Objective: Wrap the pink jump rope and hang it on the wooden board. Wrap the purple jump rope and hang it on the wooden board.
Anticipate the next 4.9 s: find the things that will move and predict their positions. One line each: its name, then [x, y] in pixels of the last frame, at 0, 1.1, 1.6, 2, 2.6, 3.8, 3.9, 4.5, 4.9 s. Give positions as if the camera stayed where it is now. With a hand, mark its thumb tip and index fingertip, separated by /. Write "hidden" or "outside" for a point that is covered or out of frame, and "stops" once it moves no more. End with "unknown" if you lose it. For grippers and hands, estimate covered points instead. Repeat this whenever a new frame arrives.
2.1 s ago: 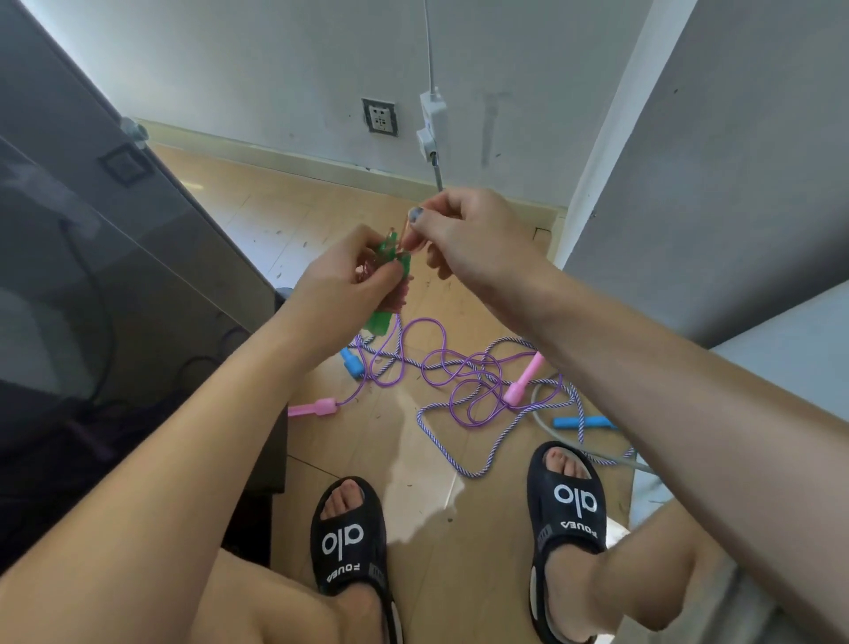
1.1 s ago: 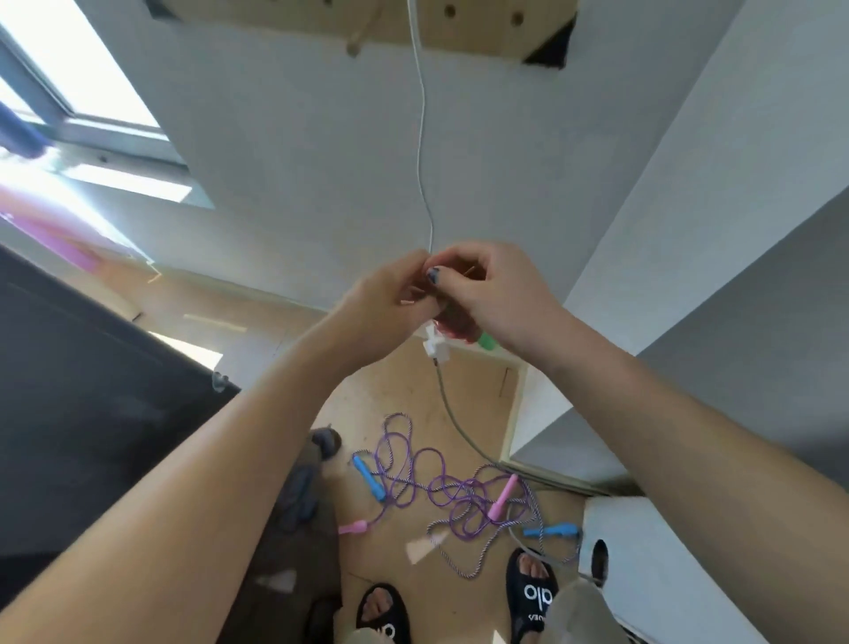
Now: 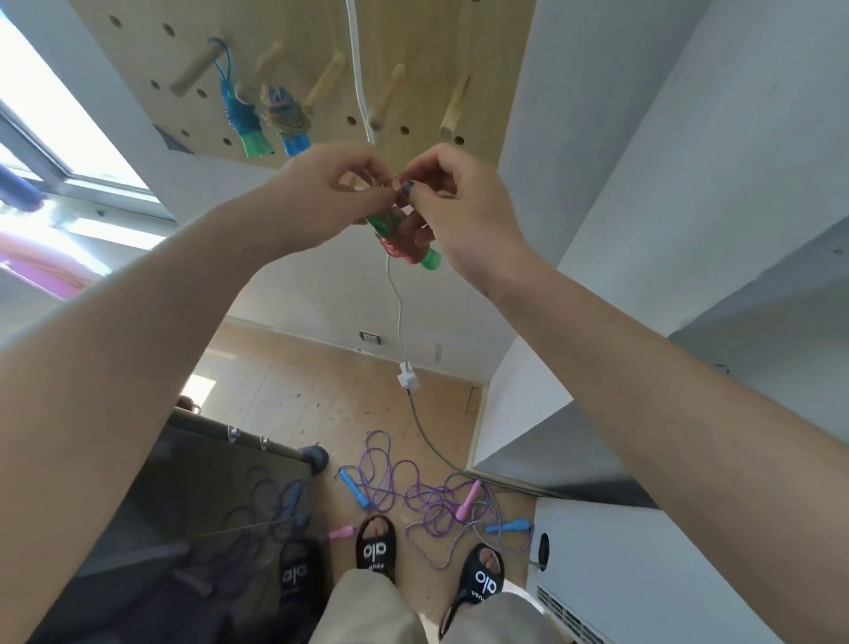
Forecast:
red jump rope with green handles: [403, 236] [320, 139] [338, 121] [317, 108] hidden hidden hidden hidden hidden
purple jump rope with pink handles: [422, 498] [422, 498] [422, 498] [422, 498] [422, 498] [422, 498] [422, 498] [421, 534] [417, 539]
left hand: [397, 192]/[392, 195] [287, 80]/[296, 82] [308, 62]/[314, 72] [288, 67]/[298, 52] [390, 394]/[393, 376] [400, 529]/[404, 513] [398, 535]/[402, 519] [421, 549]/[409, 510] [418, 541]/[422, 538]
right hand: [421, 192]/[409, 191] [336, 84]/[322, 89] [352, 51]/[341, 54] [330, 78]/[321, 56] [440, 380]/[429, 365] [419, 530]/[415, 508] [422, 536]/[419, 522] [412, 528]/[402, 522] [414, 537]/[416, 534]

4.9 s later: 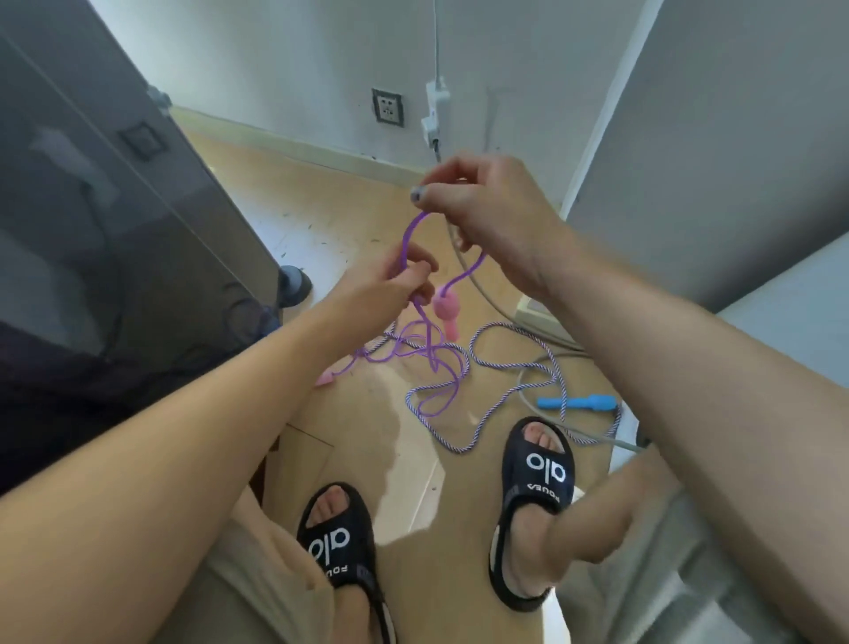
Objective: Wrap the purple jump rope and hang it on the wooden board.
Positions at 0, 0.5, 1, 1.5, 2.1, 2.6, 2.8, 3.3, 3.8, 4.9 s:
purple jump rope with pink handles: [424, 303] [444, 311] [423, 279] [402, 257] [388, 301] [374, 291] [381, 285] [370, 300] [376, 290] [377, 297]
left hand: [425, 270]/[434, 269] [441, 237]/[438, 215] [451, 261]/[446, 239] [414, 214]/[396, 255] [420, 232]/[370, 268] [400, 247]/[374, 249] [383, 231]/[363, 247] [403, 226]/[390, 245] [391, 227]/[358, 250] [373, 237]/[335, 252]
right hand: [413, 199]/[419, 205] [429, 169]/[450, 232] [414, 102]/[433, 140] [481, 118]/[462, 117] [378, 184]/[407, 204] [389, 163]/[385, 186] [369, 186]/[388, 208] [384, 178]/[399, 220] [422, 165]/[414, 200] [417, 177]/[429, 184]

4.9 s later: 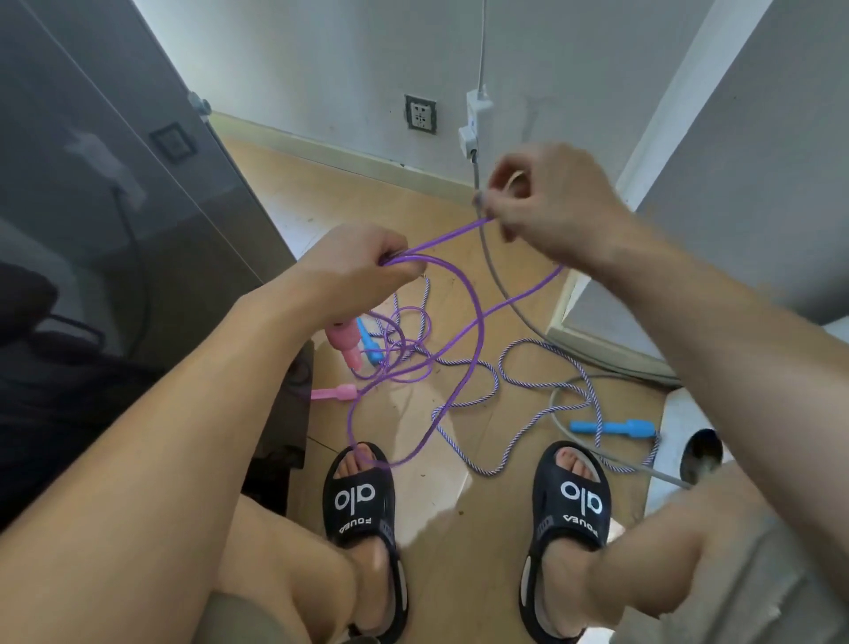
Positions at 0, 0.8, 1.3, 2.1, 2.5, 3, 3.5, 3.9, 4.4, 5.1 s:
purple jump rope with pink handles: [418, 319] [423, 306] [427, 311] [405, 324] [435, 325] [431, 312] [424, 316] [443, 320] [450, 307] [452, 324]
left hand: [423, 258]/[382, 274] [421, 251]/[393, 272] [427, 264]/[394, 275] [416, 266]/[382, 272] [443, 272]/[395, 279] [430, 270]/[394, 278] [417, 263]/[385, 271] [438, 256]/[409, 271] [424, 265]/[391, 278] [448, 249]/[404, 265]
right hand: [475, 197]/[486, 203] [569, 165]/[575, 165] [452, 197]/[481, 228] [461, 214]/[450, 241] [418, 245]/[427, 271] [570, 209]/[567, 222] [499, 171]/[513, 193] [535, 190]/[517, 205] [492, 165]/[503, 197] [440, 210]/[464, 241]

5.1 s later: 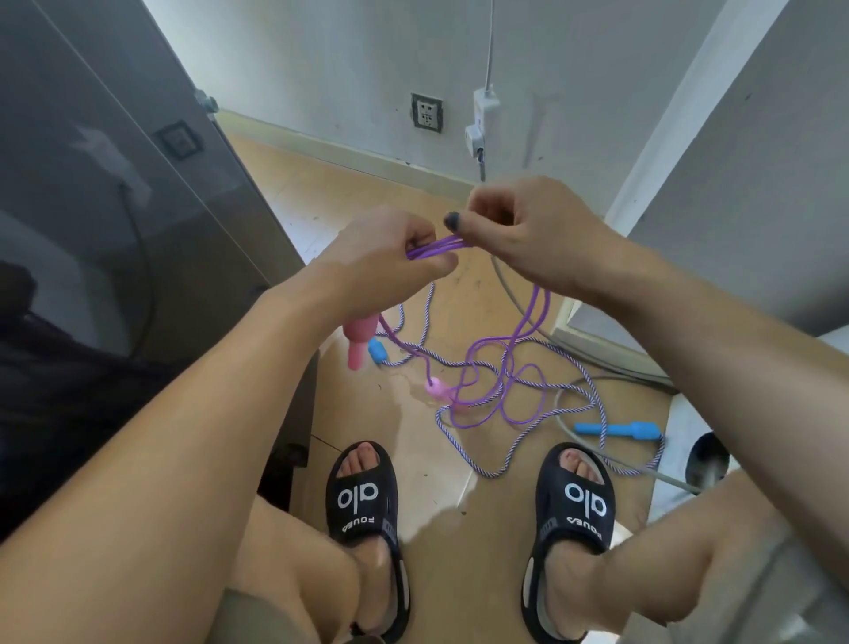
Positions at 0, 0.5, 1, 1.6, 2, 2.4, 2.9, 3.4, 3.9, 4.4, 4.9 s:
purple jump rope with pink handles: [458, 325] [452, 310] [451, 328] [450, 335] [478, 317] [469, 270] [472, 233] [467, 270] [467, 285] [461, 275] [454, 268]
left hand: [454, 250]/[410, 265] [432, 249]/[395, 265] [442, 252]/[403, 265] [445, 259]/[432, 280] [471, 271]/[457, 263] [471, 322]/[447, 207] [468, 284]/[467, 198] [433, 286]/[445, 269] [441, 279]/[437, 266] [442, 288]/[431, 273] [456, 273]/[410, 266]
right hand: [448, 211]/[471, 241] [634, 181]/[634, 174] [431, 219]/[438, 244] [416, 221]/[423, 253] [434, 211]/[442, 226] [459, 155]/[451, 165] [527, 96]/[530, 101] [521, 157]/[514, 193] [433, 233]/[461, 251] [433, 241]/[450, 254] [426, 233]/[450, 241]

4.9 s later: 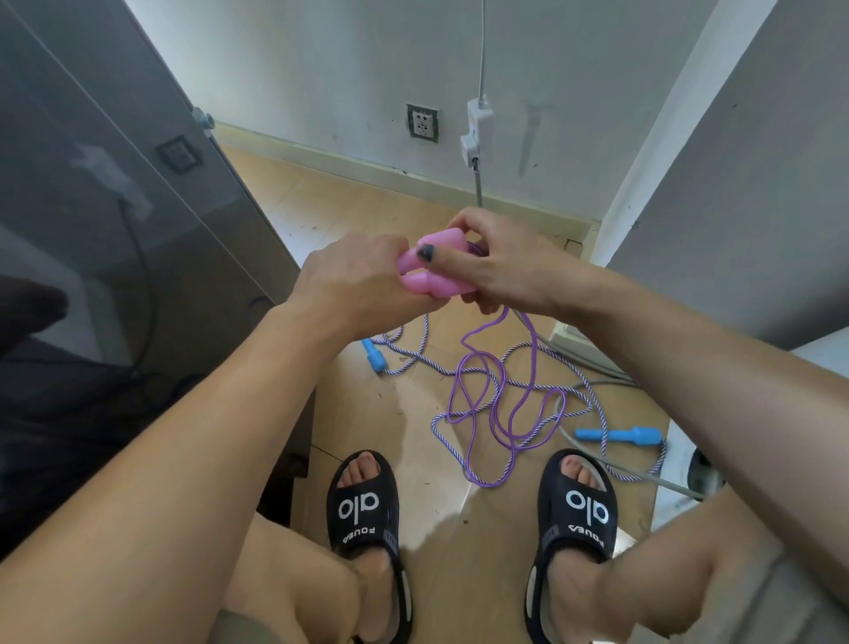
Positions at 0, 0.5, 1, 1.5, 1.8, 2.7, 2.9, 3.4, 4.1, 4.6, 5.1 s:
purple jump rope with pink handles: [448, 279] [450, 264] [457, 243] [442, 258] [438, 346] [404, 220] [414, 271] [508, 356] [418, 299] [425, 319] [532, 359]
left hand: [450, 284]/[404, 278] [415, 280]/[404, 263] [428, 276]/[412, 280] [401, 276]/[400, 280] [405, 331]/[409, 330] [371, 253]/[365, 267] [367, 293]/[368, 301] [452, 344]/[453, 339] [375, 317]/[372, 312] [392, 327]/[391, 338] [486, 353]/[472, 347]
right hand: [419, 246]/[444, 252] [448, 204]/[457, 232] [508, 141]/[476, 215] [443, 312]/[449, 325] [439, 343]/[476, 344] [437, 286]/[445, 329] [418, 293]/[458, 325] [445, 277]/[518, 285] [419, 346]/[456, 365] [414, 319]/[463, 348] [437, 257]/[509, 289]

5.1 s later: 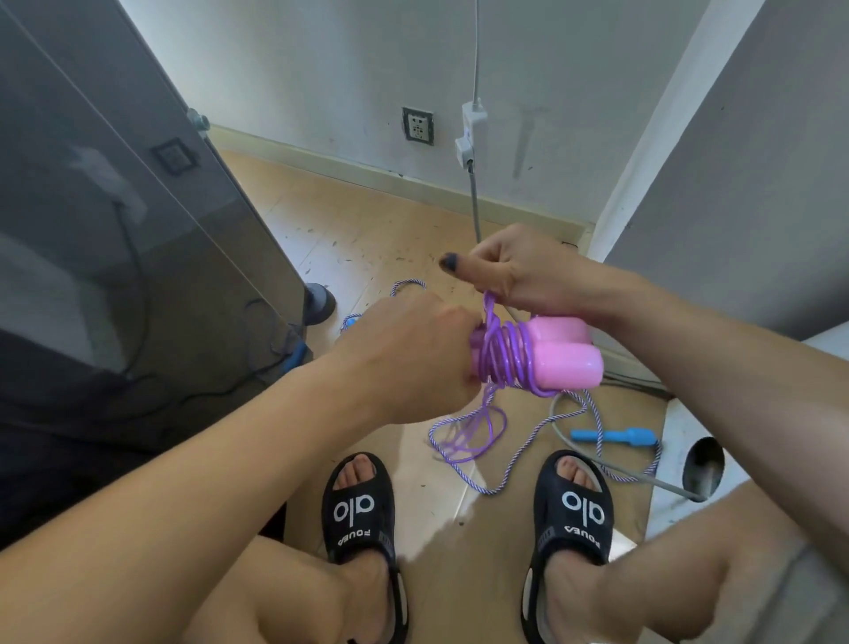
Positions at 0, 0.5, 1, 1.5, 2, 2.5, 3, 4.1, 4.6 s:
purple jump rope with pink handles: [524, 356] [394, 255] [430, 339] [482, 340] [511, 311] [399, 234] [443, 332] [400, 260] [486, 362]
left hand: [478, 350]/[464, 345] [377, 294]/[366, 269] [407, 323]/[402, 321] [452, 364]/[449, 305] [452, 338]/[454, 266] [382, 280]/[359, 238] [399, 328]/[395, 315] [389, 314]/[395, 282] [434, 362]/[446, 359]
right hand: [429, 255]/[500, 287] [423, 314]/[448, 362] [401, 314]/[453, 329] [423, 256]/[446, 307] [439, 281]/[451, 292] [424, 289]/[455, 338] [408, 275]/[479, 280] [427, 295]/[455, 334] [416, 223]/[488, 237]

